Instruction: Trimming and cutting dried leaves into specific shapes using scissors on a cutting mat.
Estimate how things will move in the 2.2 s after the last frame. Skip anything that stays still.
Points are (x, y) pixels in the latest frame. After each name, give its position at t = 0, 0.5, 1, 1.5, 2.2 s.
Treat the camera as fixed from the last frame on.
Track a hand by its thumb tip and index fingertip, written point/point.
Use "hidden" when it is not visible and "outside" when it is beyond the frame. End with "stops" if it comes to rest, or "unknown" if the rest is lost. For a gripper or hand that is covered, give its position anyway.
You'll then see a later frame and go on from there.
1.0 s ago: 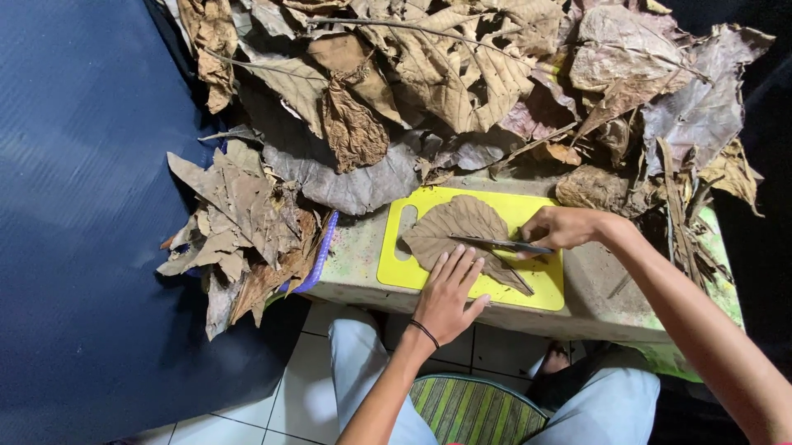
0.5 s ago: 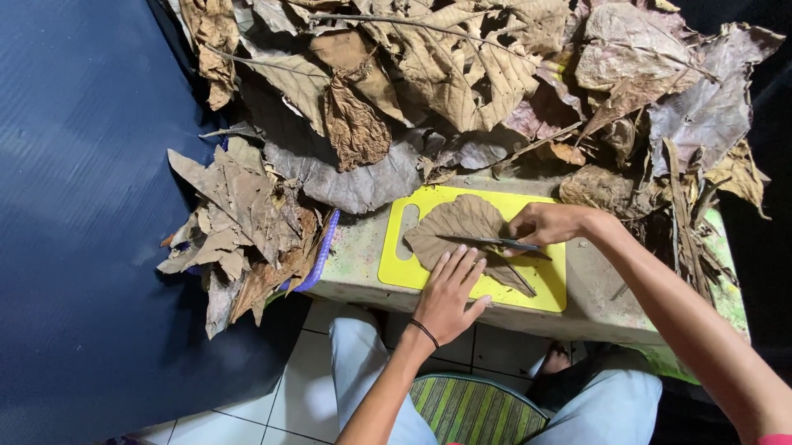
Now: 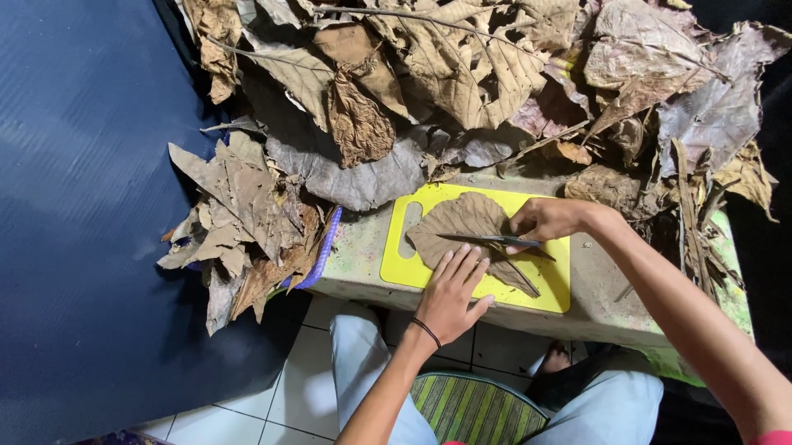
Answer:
metal scissors: (493, 240) (483, 238) (471, 238) stops
right hand: (509, 253)/(522, 252) (499, 247)/(508, 249) (488, 245)/(495, 247) (484, 244)/(489, 244) (480, 245)/(492, 246)

